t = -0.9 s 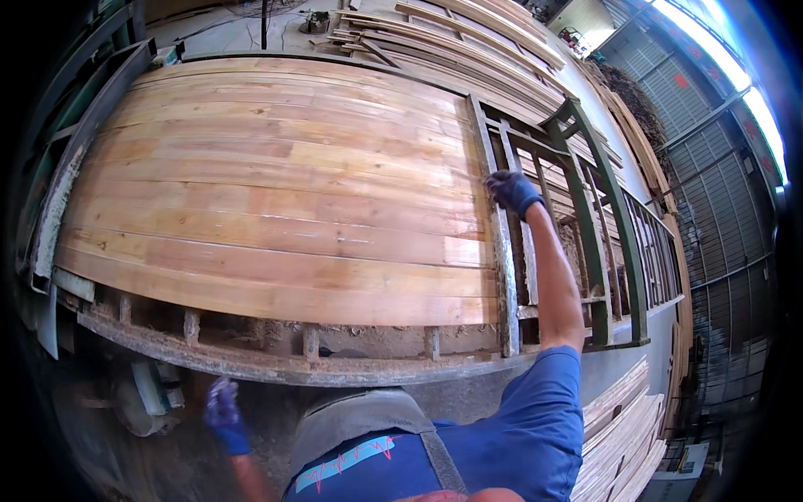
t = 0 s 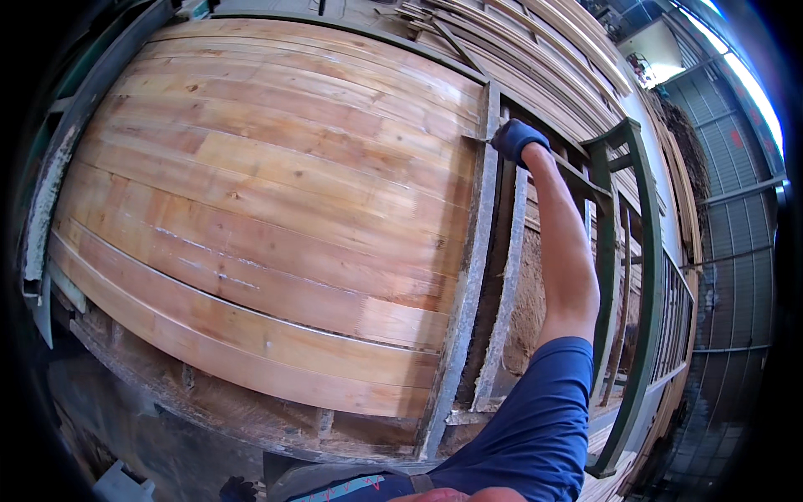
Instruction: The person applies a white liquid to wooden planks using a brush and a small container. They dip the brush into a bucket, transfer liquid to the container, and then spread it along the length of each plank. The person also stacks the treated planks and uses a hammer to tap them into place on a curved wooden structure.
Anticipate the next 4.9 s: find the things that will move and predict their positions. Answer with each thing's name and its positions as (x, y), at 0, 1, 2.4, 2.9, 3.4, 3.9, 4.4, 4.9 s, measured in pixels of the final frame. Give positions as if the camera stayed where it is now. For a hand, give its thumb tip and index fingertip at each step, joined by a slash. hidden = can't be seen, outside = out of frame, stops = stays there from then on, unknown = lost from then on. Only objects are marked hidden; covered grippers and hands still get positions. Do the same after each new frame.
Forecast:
metal scraper with dark handle: (484, 141) outside (210, 490) (224, 435) hidden hidden hidden hidden
left hand: (248, 488)/(247, 482) outside/(264, 497) outside outside outside outside outside unknown
right hand: (498, 137)/(502, 139) outside outside (231, 452)/(237, 449) (221, 501)/outside outside unknown

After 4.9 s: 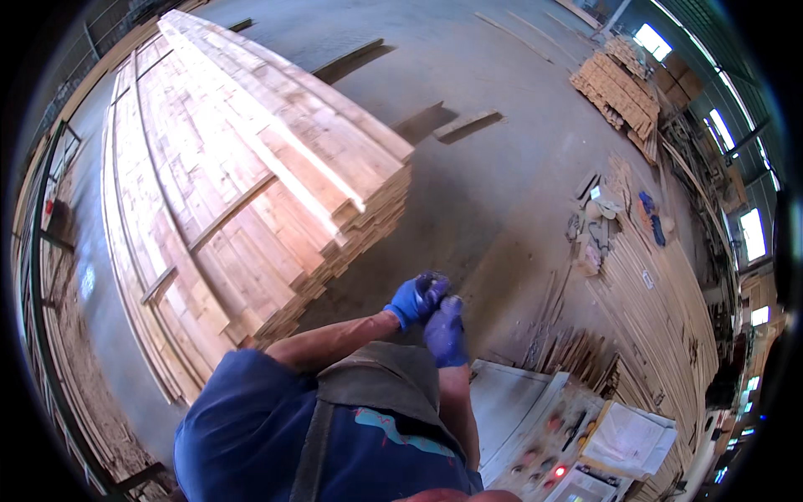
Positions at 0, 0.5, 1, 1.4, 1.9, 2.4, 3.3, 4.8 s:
blue and purple work glove: (445, 331) (489, 245) (536, 170) (540, 133) (570, 116) (592, 124) (614, 133) (627, 156)
blue and purple work glove: (417, 299) (467, 207) (505, 145) (508, 109) (568, 100) (588, 101) (595, 93) (636, 143)
left hand: (438, 283)/(438, 283) (492, 191)/(483, 203) (522, 142)/(516, 144) (521, 100)/(521, 103) (579, 90)/(584, 106) (601, 97)/(602, 105) (598, 88)/(595, 88) (638, 139)/(635, 139)
right hand: (451, 291)/(430, 297) (514, 213)/(501, 200) (526, 129)/(520, 128) (568, 129)/(564, 133) (583, 105)/(578, 109) (604, 112)/(602, 116) (623, 133)/(622, 135) (629, 154)/(627, 155)

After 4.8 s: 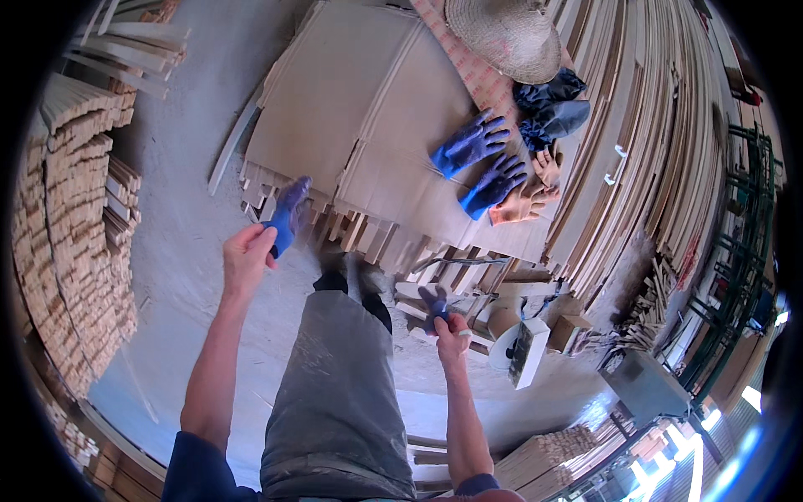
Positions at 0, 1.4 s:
blue and purple work glove: (434, 306) (401, 165)
blue and purple work glove: (287, 216) (350, 164)
left hand: (273, 231)/(276, 235) (290, 291)/(306, 292)
right hand: (438, 316)/(440, 316) (429, 292)/(423, 294)

